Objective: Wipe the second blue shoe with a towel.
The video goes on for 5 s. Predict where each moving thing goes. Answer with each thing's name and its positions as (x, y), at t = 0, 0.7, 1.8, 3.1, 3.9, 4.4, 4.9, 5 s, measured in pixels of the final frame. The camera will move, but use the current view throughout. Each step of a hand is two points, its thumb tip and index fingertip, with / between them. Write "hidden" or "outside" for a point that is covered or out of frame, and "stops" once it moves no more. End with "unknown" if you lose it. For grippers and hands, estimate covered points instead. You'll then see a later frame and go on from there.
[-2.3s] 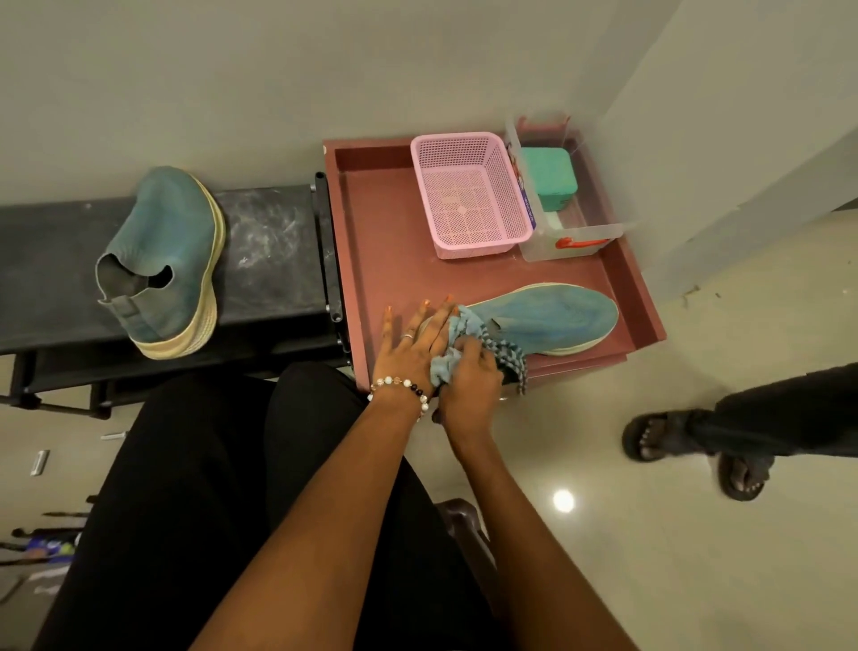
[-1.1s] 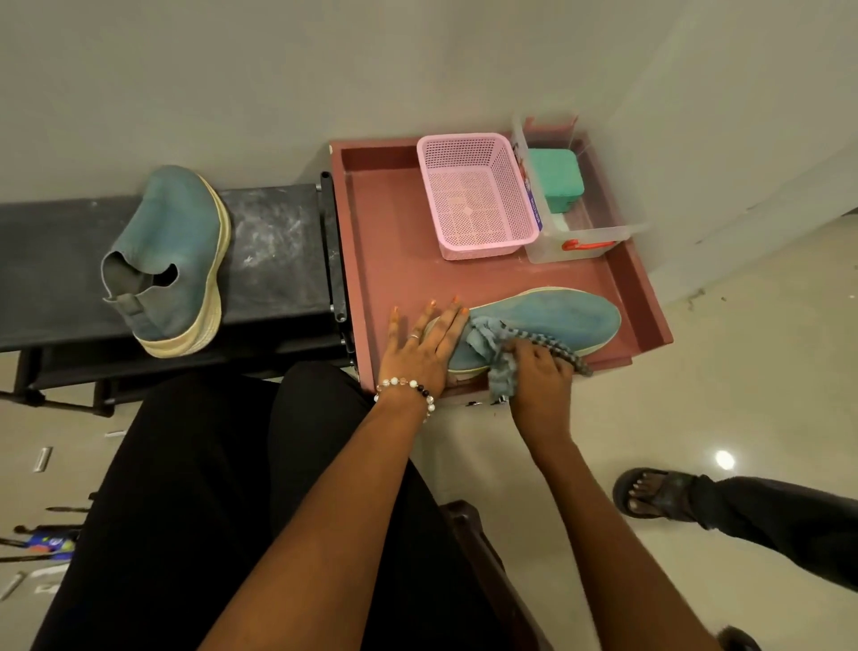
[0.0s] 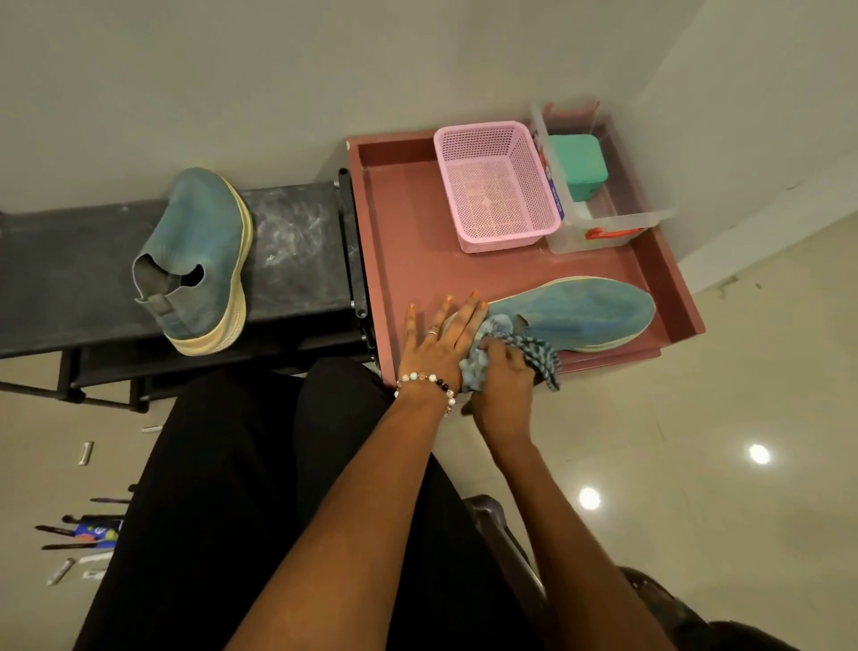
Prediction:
blue checked towel: (509, 349) (532, 342) (506, 349) (578, 341) (548, 342) (530, 338) (579, 339) (577, 338)
left hand: (444, 352)/(481, 296) (466, 359)/(483, 296) (450, 352)/(480, 296) (469, 352)/(491, 306) stops
right hand: (469, 405)/(479, 356) (535, 380)/(531, 342) (476, 393)/(477, 358) (532, 366)/(545, 336) (512, 374)/(525, 336) (496, 377)/(506, 337) (576, 384)/(574, 341) (546, 375)/(560, 343)

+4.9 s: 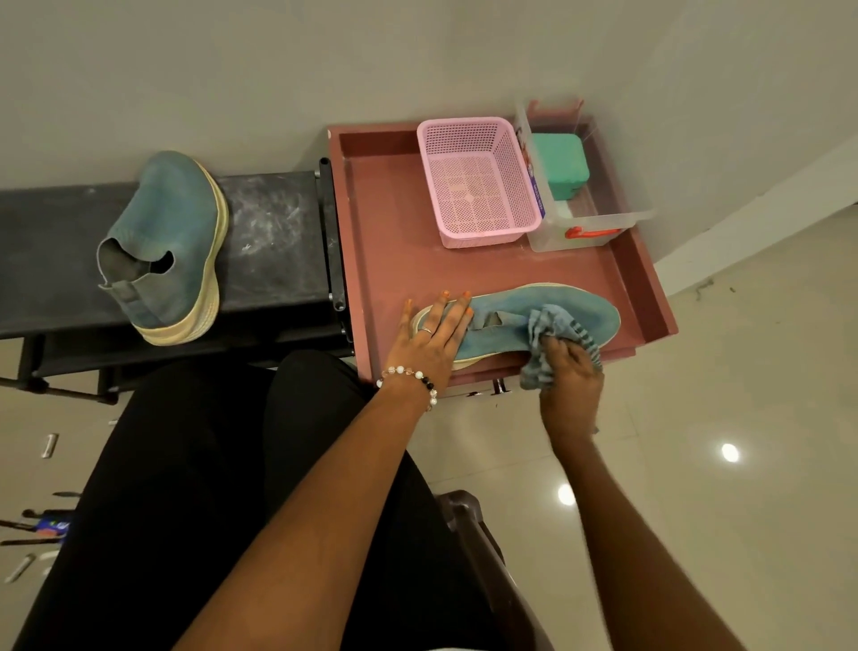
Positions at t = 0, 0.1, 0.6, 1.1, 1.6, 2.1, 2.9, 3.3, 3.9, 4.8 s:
blue slip-on shoe: (516, 319) (516, 319) (504, 321) (537, 335) (537, 335) (537, 335) (532, 327) (496, 311) (520, 326) (550, 317)
blue checked towel: (555, 337) (554, 336) (533, 391) (560, 417) (547, 425) (556, 443) (615, 358) (540, 346) (580, 350) (516, 345)
left hand: (446, 345)/(466, 299) (445, 344)/(465, 300) (440, 354)/(469, 298) (555, 400)/(511, 333) (526, 337)/(509, 376) (509, 353)/(489, 402) (473, 360)/(505, 318) (469, 362)/(498, 318) (470, 350)/(503, 313) (476, 364)/(497, 320)
right hand: (551, 382)/(550, 339) (522, 372)/(537, 341) (536, 391)/(536, 363) (628, 370)/(559, 345) (586, 430)/(575, 385) (579, 449)/(562, 418) (593, 356)/(615, 353) (566, 392)/(546, 347) (588, 379)/(591, 345) (516, 384)/(507, 350)

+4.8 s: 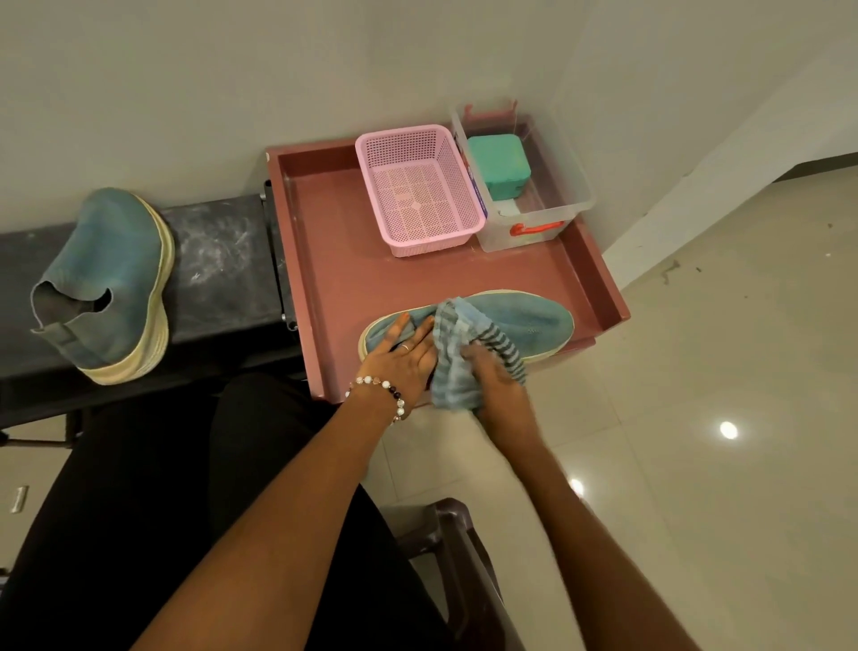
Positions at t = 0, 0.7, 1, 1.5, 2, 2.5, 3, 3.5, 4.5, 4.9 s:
blue slip-on shoe: (496, 315) (469, 329) (501, 312) (469, 327) (472, 327) (470, 326) (473, 308) (471, 315) (469, 325) (469, 303)
blue checked towel: (469, 346) (533, 347) (479, 342) (550, 342) (568, 352) (535, 396) (488, 350) (500, 358) (599, 355) (492, 336)
left hand: (430, 370)/(447, 323) (413, 400)/(448, 319) (416, 402)/(443, 325) (410, 390)/(447, 319) (415, 377)/(450, 318) (415, 388)/(449, 320) (416, 396)/(445, 323) (414, 388)/(449, 319) (413, 387)/(449, 318) (413, 400)/(444, 321)
right hand: (473, 385)/(460, 352) (550, 375)/(541, 342) (461, 377)/(470, 343) (527, 360)/(538, 339) (587, 388)/(583, 359) (559, 405)/(567, 387) (459, 373)/(481, 337) (477, 389)/(492, 343) (625, 357)/(625, 330) (464, 373)/(479, 348)

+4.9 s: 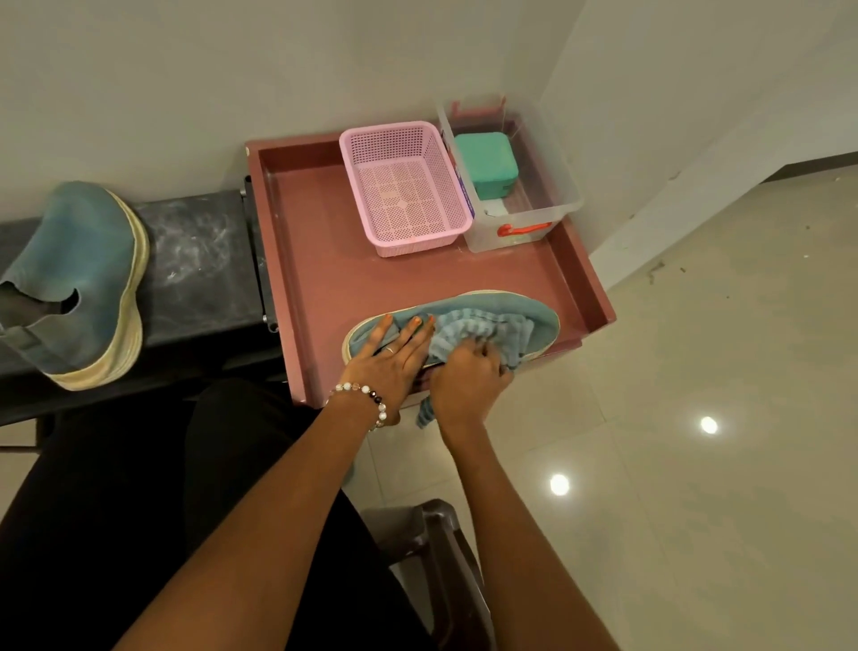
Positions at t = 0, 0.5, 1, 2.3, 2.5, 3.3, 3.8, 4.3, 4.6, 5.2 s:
blue slip-on shoe: (456, 305) (456, 327) (458, 328) (457, 328) (449, 315) (461, 310) (449, 333) (474, 316) (443, 331) (415, 324)
blue checked towel: (479, 338) (525, 352) (537, 351) (519, 344) (487, 350) (460, 361) (538, 374) (444, 346) (495, 347) (459, 344)
left hand: (399, 404)/(430, 323) (398, 398)/(433, 322) (399, 393)/(434, 320) (399, 396)/(435, 322) (402, 397)/(435, 321) (411, 373)/(435, 322) (395, 349)/(391, 279) (379, 372)/(361, 298) (365, 329)/(366, 309) (367, 352)/(363, 298)
right hand: (450, 375)/(466, 350) (484, 380)/(497, 352) (500, 377)/(511, 349) (508, 390)/(517, 348) (453, 388)/(467, 347) (461, 396)/(454, 355) (549, 369)/(560, 349) (467, 409)/(439, 355) (467, 386)/(484, 342) (427, 380)/(437, 344)

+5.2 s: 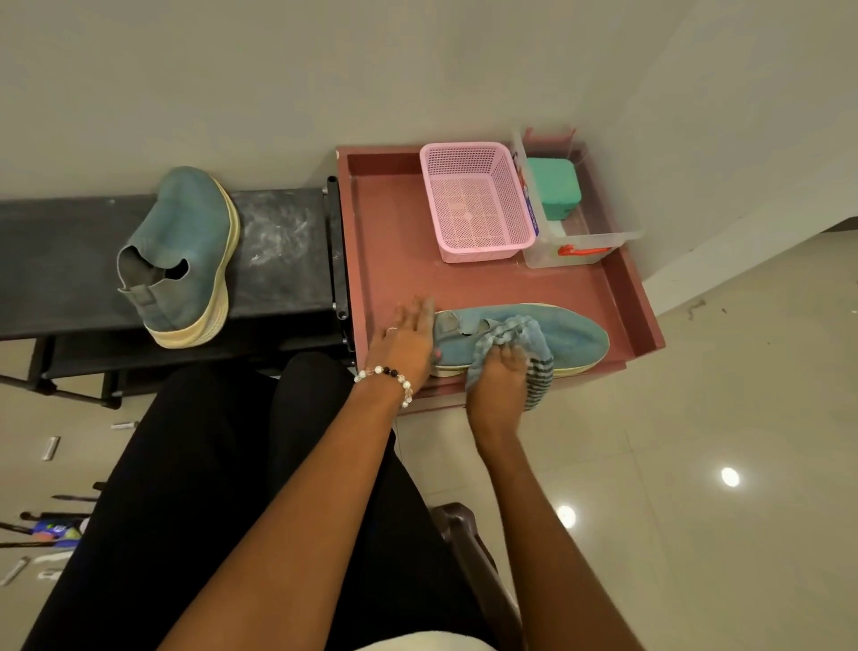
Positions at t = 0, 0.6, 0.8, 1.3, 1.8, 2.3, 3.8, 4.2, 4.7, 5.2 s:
blue slip-on shoe: (476, 326) (495, 313) (494, 312) (512, 327) (518, 324) (530, 328) (514, 330) (506, 336) (508, 334) (499, 325)
blue checked towel: (513, 350) (494, 348) (495, 346) (469, 346) (482, 350) (496, 347) (472, 350) (565, 356) (582, 346) (555, 393)
left hand: (429, 347)/(431, 297) (414, 340)/(447, 292) (414, 344)/(440, 291) (414, 349)/(442, 293) (418, 354)/(446, 296) (421, 356)/(446, 297) (425, 355)/(448, 296) (421, 358)/(451, 296) (455, 401)/(478, 369) (468, 379)/(492, 326)
right hand: (480, 381)/(492, 348) (495, 389)/(487, 363) (485, 387)/(486, 350) (483, 404)/(468, 356) (493, 418)/(483, 362) (446, 392)/(477, 345) (478, 420)/(464, 362) (563, 376)/(553, 356) (588, 367)/(584, 334) (569, 401)/(555, 371)

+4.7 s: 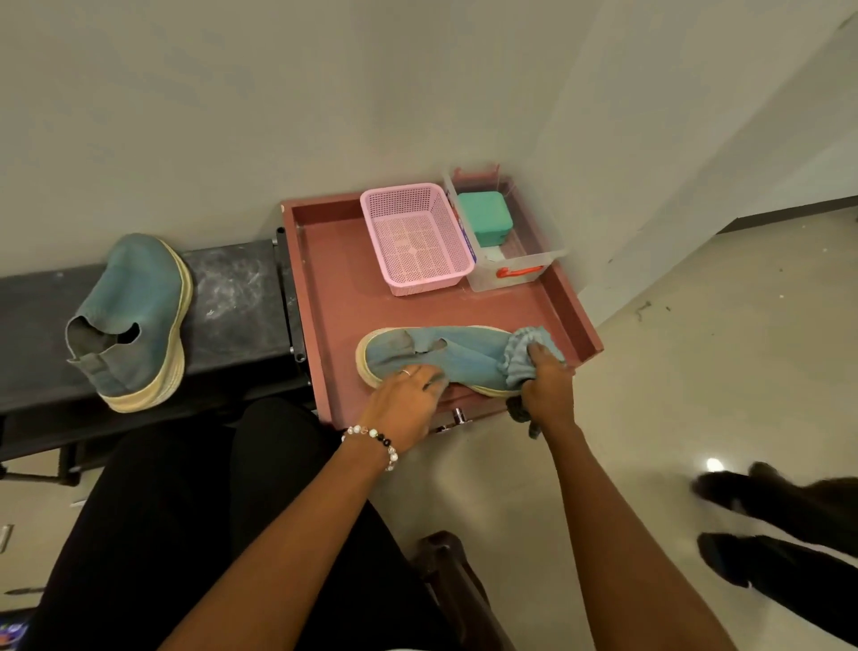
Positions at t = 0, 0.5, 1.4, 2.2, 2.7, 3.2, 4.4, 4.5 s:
blue slip-on shoe: (459, 357) (448, 349) (438, 356) (437, 356) (418, 330) (415, 327) (430, 355) (431, 354)
blue checked towel: (528, 360) (507, 407) (540, 346) (519, 334) (468, 379) (465, 378) (499, 358) (524, 336)
left hand: (415, 427)/(433, 394) (426, 404)/(441, 351) (405, 376)/(410, 325) (384, 371)/(405, 317) (387, 377)/(413, 334) (393, 373)/(405, 334) (384, 379)/(395, 339) (380, 381)/(393, 340)
right hand: (536, 378)/(529, 348) (520, 413)/(505, 386) (571, 343)/(567, 312) (540, 337)/(534, 302) (484, 425)/(456, 392) (475, 422)/(445, 385) (514, 339)/(501, 330) (553, 332)/(543, 313)

